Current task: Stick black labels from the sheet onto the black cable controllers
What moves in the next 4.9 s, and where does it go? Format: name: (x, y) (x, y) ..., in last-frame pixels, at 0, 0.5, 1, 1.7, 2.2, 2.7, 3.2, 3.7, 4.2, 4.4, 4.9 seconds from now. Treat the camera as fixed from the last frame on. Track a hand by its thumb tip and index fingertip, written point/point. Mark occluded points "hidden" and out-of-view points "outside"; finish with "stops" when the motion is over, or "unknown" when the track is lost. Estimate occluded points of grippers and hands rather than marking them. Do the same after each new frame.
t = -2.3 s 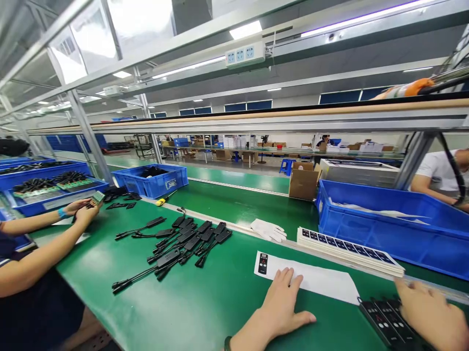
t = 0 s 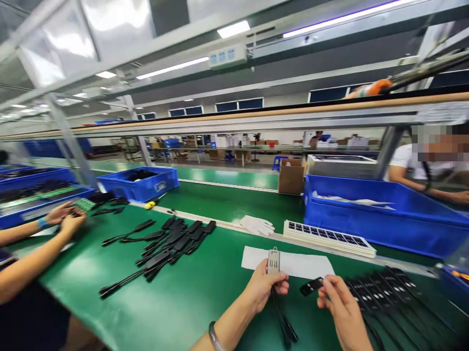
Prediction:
black label sticker: (311, 287) (308, 303) (306, 307) (309, 311) (303, 307) (297, 296) (308, 276) hidden hidden hidden hidden
black cable controller: (273, 267) (299, 303) (303, 310) (306, 313) (303, 309) (298, 302) (310, 280) hidden hidden hidden hidden
white label backing sheet: (289, 263) (289, 263) (289, 263) (289, 263) (289, 263) (289, 263) (289, 263) (289, 263) (289, 263) (277, 253) (340, 194)
left hand: (285, 272)/(279, 268) (311, 322)/(305, 296) (311, 333)/(308, 297) (316, 327)/(309, 301) (305, 311)/(300, 299) (300, 292)/(298, 295) (289, 276)/(300, 280) (311, 321)/(307, 305) (307, 316)/(306, 309) (306, 315)/(307, 310) (305, 319)/(308, 311)
right hand: (324, 280)/(321, 282) (310, 286)/(313, 294) (308, 289)/(310, 294) (307, 290)/(311, 293) (303, 293)/(305, 292) (300, 298)/(294, 276) (316, 293)/(309, 265) (362, 279)/(349, 263) (316, 277)/(310, 260) (308, 268)/(314, 264) (329, 207)/(318, 212)

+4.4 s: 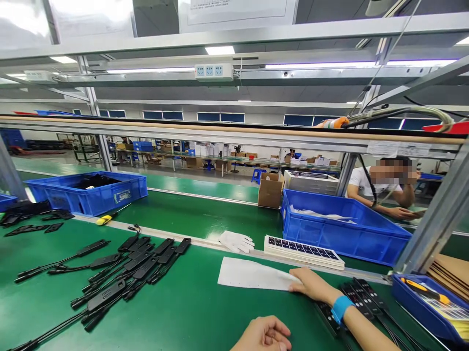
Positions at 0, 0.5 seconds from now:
white label backing sheet: (259, 275) (315, 210)
right hand: (289, 288)/(295, 282) (307, 222)/(297, 227)

